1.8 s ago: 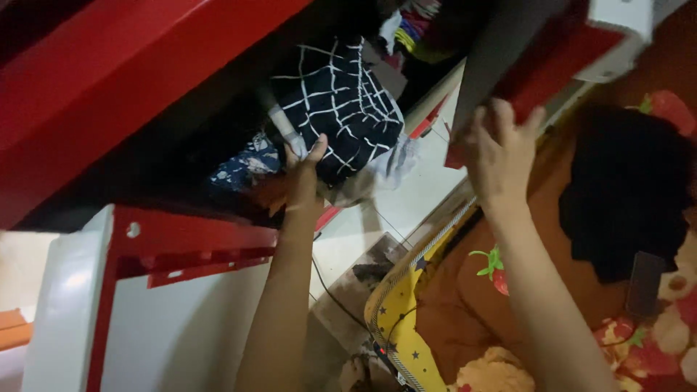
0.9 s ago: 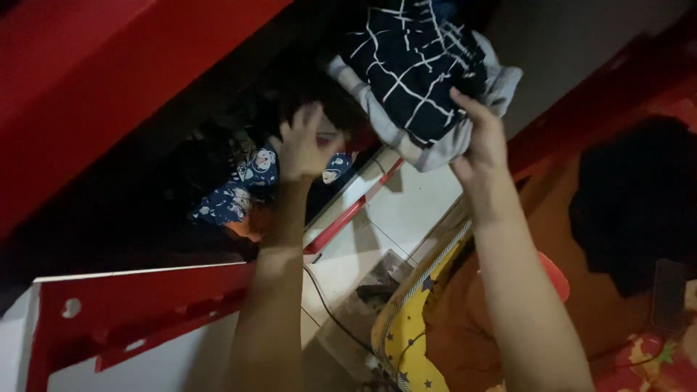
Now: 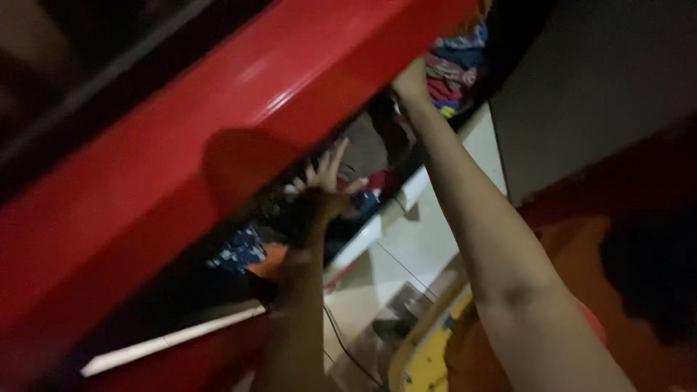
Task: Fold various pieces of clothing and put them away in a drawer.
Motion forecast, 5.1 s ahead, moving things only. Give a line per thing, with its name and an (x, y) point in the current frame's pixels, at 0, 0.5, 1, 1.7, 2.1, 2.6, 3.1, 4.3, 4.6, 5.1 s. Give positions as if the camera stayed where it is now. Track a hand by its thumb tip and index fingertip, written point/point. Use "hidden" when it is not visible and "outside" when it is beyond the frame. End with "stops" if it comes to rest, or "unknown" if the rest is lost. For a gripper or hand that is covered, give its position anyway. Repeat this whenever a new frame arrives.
left hand: (368, 180)/(343, 138) (379, 199)/(368, 162) outside unknown
right hand: (378, 51)/(385, 13) (407, 190)/(396, 155) unknown

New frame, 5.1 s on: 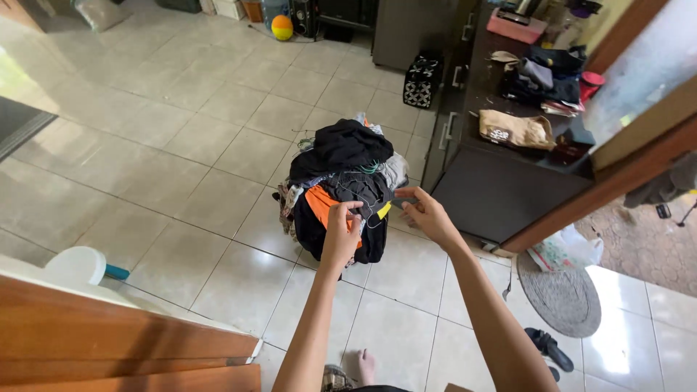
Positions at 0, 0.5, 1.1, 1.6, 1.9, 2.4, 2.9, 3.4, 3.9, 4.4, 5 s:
left hand: (360, 216)/(359, 205) (284, 161)/(282, 150) (159, 91)/(157, 81) (132, 27)/(130, 19) outside outside outside outside (441, 22)/(462, 14) (392, 28)/(414, 20) (218, 7)/outside
right hand: (404, 204)/(397, 194) (318, 144)/(314, 130) (183, 81)/(178, 70) (154, 11)/(149, 4) outside outside (378, 7)/(387, 2) (444, 15)/(456, 15) (433, 16)/(448, 13) (384, 24)/(390, 16) outside

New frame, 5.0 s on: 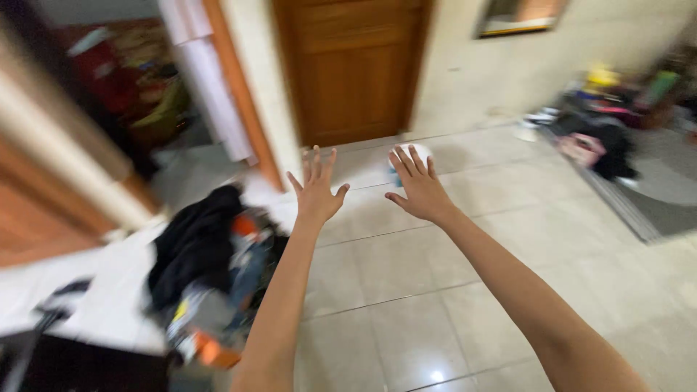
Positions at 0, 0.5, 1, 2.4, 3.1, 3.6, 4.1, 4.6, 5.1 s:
left hand: (349, 188)/(333, 149) (542, 181)/(549, 141) (605, 135)/(616, 101) outside outside outside outside outside outside
right hand: (386, 195)/(392, 150) (571, 192)/(608, 151) (641, 154)/(680, 121) outside outside outside outside outside outside

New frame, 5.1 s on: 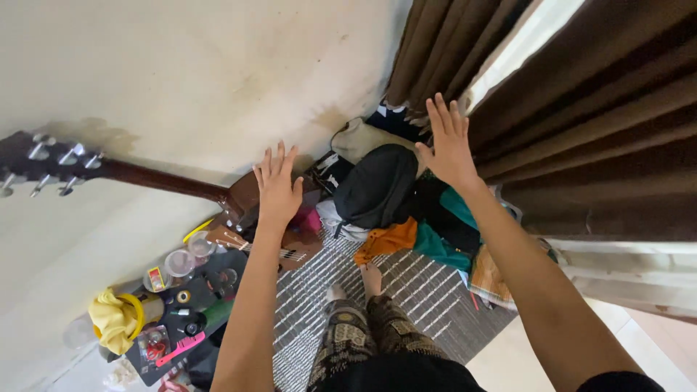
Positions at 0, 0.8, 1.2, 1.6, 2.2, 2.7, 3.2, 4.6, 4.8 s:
pale pink sock: hidden hidden hidden (304, 163) (304, 167) (276, 161) outside hidden hidden
left hand: (300, 180)/(294, 146) (310, 124)/(316, 100) (328, 172)/(328, 158) (324, 190)/(322, 181) (323, 186)/(321, 177) (291, 188)/(304, 183) (145, 346)/(126, 335) outside outside
right hand: (417, 144)/(429, 102) (401, 115)/(399, 81) (354, 160)/(347, 146) (333, 186)/(326, 180) (319, 180)/(314, 178) (309, 180)/(304, 177) (222, 297)/(224, 300) outside outside

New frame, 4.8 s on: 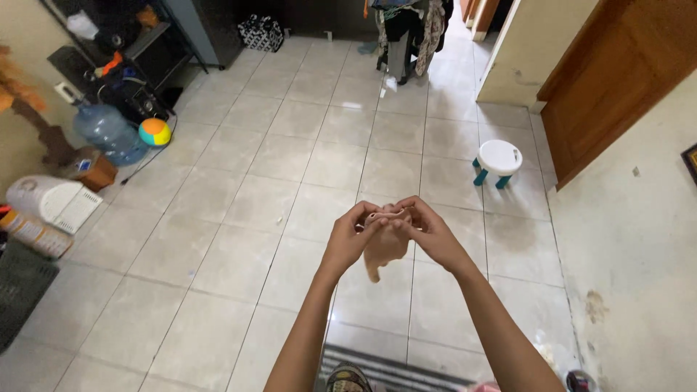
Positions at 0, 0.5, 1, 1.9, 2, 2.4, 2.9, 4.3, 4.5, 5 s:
pale pink sock: (386, 242) (348, 76) outside outside outside outside outside outside outside outside
left hand: (382, 220)/(383, 216) (354, 88)/(358, 84) (352, 24)/(349, 14) outside outside outside outside outside outside outside
right hand: (396, 223)/(394, 212) (364, 90)/(367, 89) (360, 15)/(366, 18) outside outside outside outside outside outside outside

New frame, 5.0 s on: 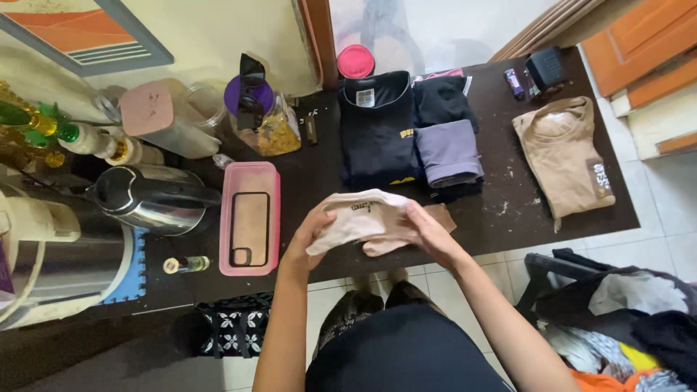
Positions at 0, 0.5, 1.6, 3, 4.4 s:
pale pink sock: (359, 216) (380, 173) (393, 200) (412, 196) (431, 234)
left hand: (333, 215)/(353, 200) (356, 187)/(357, 185) (364, 189)/(384, 183) (408, 187)/(416, 179) (428, 192)/(426, 192)
right hand: (410, 206)/(393, 205) (431, 173)/(407, 165) (419, 189)/(420, 185) (422, 208)/(408, 199) (436, 256)/(428, 247)

